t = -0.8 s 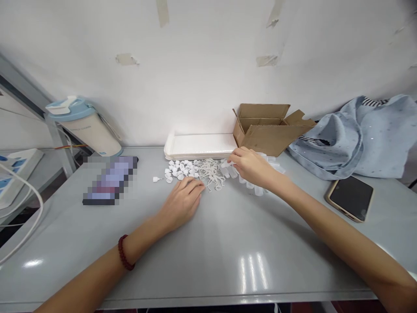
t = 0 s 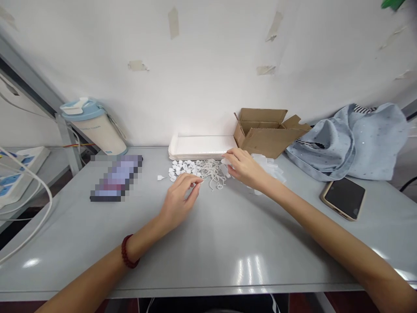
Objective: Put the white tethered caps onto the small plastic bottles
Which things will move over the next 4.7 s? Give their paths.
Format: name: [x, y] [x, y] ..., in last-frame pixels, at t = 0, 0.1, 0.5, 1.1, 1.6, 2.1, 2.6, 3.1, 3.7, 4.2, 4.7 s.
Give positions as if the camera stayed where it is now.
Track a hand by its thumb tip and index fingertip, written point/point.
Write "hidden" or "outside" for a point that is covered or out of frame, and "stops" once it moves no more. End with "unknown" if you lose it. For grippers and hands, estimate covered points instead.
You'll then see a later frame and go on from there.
small translucent plastic bottle: [226, 162] [232, 170] [225, 202] [226, 205] [226, 207] [224, 214] [221, 220] [224, 214] [225, 215] [225, 225] [225, 217]
white cap tether with ring: [201, 182] [203, 181] [212, 203] [213, 202] [215, 204] [214, 207] [213, 206] [217, 204] [217, 206] [214, 200] [217, 197]
left hand: [197, 185]/[203, 183] [196, 187]/[203, 186] [205, 203]/[209, 204] [205, 203]/[208, 204] [211, 210]/[217, 202] [212, 209]/[215, 211] [211, 209]/[213, 213] [213, 217]/[224, 217] [218, 214]/[222, 212] [219, 214]/[218, 213] [215, 208]/[213, 204]
right hand: [232, 164]/[224, 159] [229, 172]/[222, 165] [229, 209]/[219, 199] [231, 210]/[217, 199] [229, 216]/[218, 201] [226, 222]/[215, 211] [222, 229]/[209, 213] [225, 221]/[217, 212] [222, 222]/[222, 216] [227, 221]/[222, 202] [223, 219]/[218, 205]

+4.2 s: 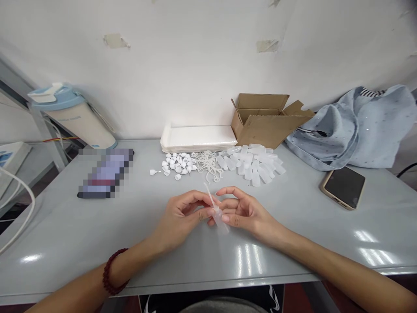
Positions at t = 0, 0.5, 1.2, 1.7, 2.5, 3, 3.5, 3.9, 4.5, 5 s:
black phone in beige case: [343, 187] [343, 187] [343, 187] [343, 187] [343, 187] [343, 187] [343, 187] [364, 187] [375, 191] [375, 191]
small translucent plastic bottle: [221, 222] [221, 212] [205, 210] [151, 207] [151, 207] [152, 206] stops
white cap tether with ring: [210, 194] [213, 191] [205, 189] [161, 188] stops
left hand: [215, 210]/[214, 209] [210, 203]/[209, 199] [201, 218]/[208, 202] [153, 216]/[158, 197] [149, 215]/[159, 196] [149, 215]/[156, 192] [154, 205]/[160, 182] [163, 187]/[166, 172] [207, 182]/[213, 183] [209, 174]/[214, 176]
right hand: [223, 218]/[218, 196] [220, 214]/[214, 199] [216, 222]/[208, 206] [213, 218]/[209, 212] unknown

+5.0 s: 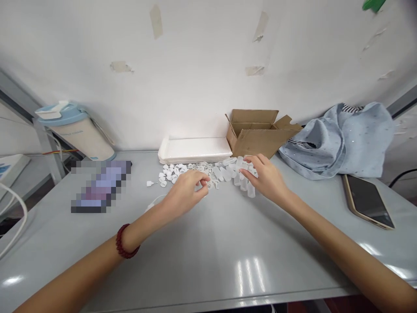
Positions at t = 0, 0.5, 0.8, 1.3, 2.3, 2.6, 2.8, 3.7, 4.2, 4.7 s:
small translucent plastic bottle: [248, 168] [246, 174] [220, 200] [221, 207] [220, 212] [220, 215] [207, 218] [155, 222] [154, 219] [154, 218]
white cap tether with ring: [208, 183] [202, 188] [208, 196] [206, 193] [216, 198] [216, 199] [207, 199] [165, 196] stops
left hand: [204, 186]/[209, 187] [198, 191]/[201, 192] [206, 200]/[210, 200] [209, 210]/[220, 203] [219, 221]/[223, 206] [221, 220]/[223, 202] [205, 226]/[209, 206] [152, 235]/[162, 211] [153, 230]/[161, 208] [155, 229]/[163, 204]
right hand: [243, 169]/[242, 163] [241, 176]/[238, 169] [226, 207]/[220, 197] [224, 215]/[217, 195] [223, 209]/[218, 201] [223, 210]/[217, 203] [220, 216]/[215, 209] [219, 207]/[218, 213] stops

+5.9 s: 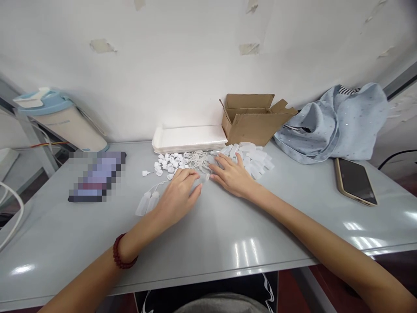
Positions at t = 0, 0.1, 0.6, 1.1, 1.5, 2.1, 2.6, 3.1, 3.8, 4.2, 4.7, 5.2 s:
small translucent plastic bottle: hidden hidden [220, 180] [221, 188] [220, 196] [214, 199] [220, 199] [215, 190] [216, 199] [216, 195] [213, 200] [168, 205]
white cap tether with ring: [205, 178] [204, 178] [207, 184] [208, 187] [211, 187] [209, 196] [207, 193] [205, 186] [212, 182] [214, 182] [214, 185] [176, 184]
left hand: [200, 184]/[203, 180] [199, 184]/[202, 180] [197, 184]/[201, 189] [196, 185]/[203, 185] [201, 190]/[206, 192] [214, 199]/[215, 197] [211, 193]/[213, 199] [201, 178]/[210, 195] [217, 208]/[216, 188] [215, 204]/[218, 188] [216, 206]/[217, 188] [169, 215]/[174, 195]
right hand: [212, 175]/[209, 167] [212, 175]/[209, 168] [223, 182]/[219, 178] [215, 195]/[212, 180] [209, 205]/[208, 183] [210, 205]/[209, 191] [210, 204]/[209, 187] [214, 195]/[212, 189] [214, 188]/[209, 187] [215, 190]/[213, 185] [211, 196]/[209, 191] [205, 208]/[202, 197]

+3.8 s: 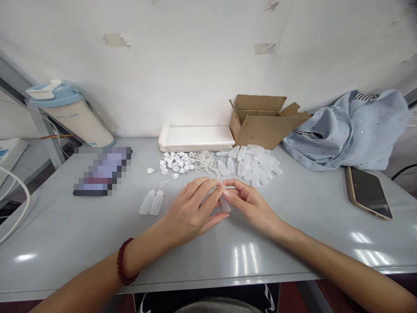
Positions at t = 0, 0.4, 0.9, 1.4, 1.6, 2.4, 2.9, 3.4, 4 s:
small translucent plastic bottle: [225, 203] [225, 199] [221, 203] [174, 206] [164, 205] stops
white cap tether with ring: [220, 184] [222, 185] [222, 188] [182, 184] [174, 183] [173, 183] hidden hidden [172, 185]
white cap tether with ring: hidden hidden hidden hidden hidden hidden hidden [214, 156] [213, 142]
left hand: [225, 212]/[225, 192] [223, 208]/[227, 192] [223, 210]/[225, 191] [174, 216]/[180, 195] [164, 213]/[172, 195] [160, 213]/[171, 194] [207, 170]/[214, 168] [212, 162]/[214, 166] [211, 138]/[211, 141]
right hand: [223, 191]/[217, 190] [224, 194]/[221, 188] [219, 199]/[217, 194] [212, 211]/[208, 200] [213, 206]/[210, 197] [217, 198]/[214, 195] [224, 178]/[220, 167] [230, 176]/[225, 173] [236, 175]/[229, 177]

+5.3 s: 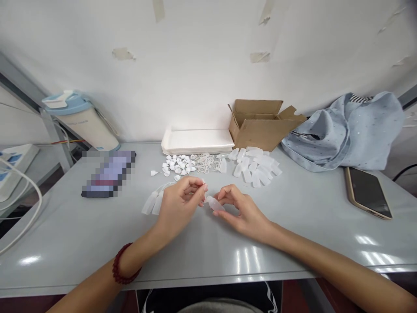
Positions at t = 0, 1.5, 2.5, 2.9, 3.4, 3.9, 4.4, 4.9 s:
small translucent plastic bottle: [215, 204] [218, 200] [219, 203] [184, 201] [177, 205] stops
white cap tether with ring: [205, 193] [213, 190] [217, 181] [190, 184] [183, 187] stops
left hand: [206, 185]/[203, 187] [217, 196]/[216, 197] [218, 209]/[223, 196] [184, 210]/[189, 194] [173, 213]/[181, 200] [171, 212]/[179, 199] stops
right hand: [216, 211]/[219, 201] [216, 210]/[214, 196] [217, 199]/[217, 195] [217, 197]/[217, 193] [218, 197]/[217, 194] [222, 194]/[220, 190] stops

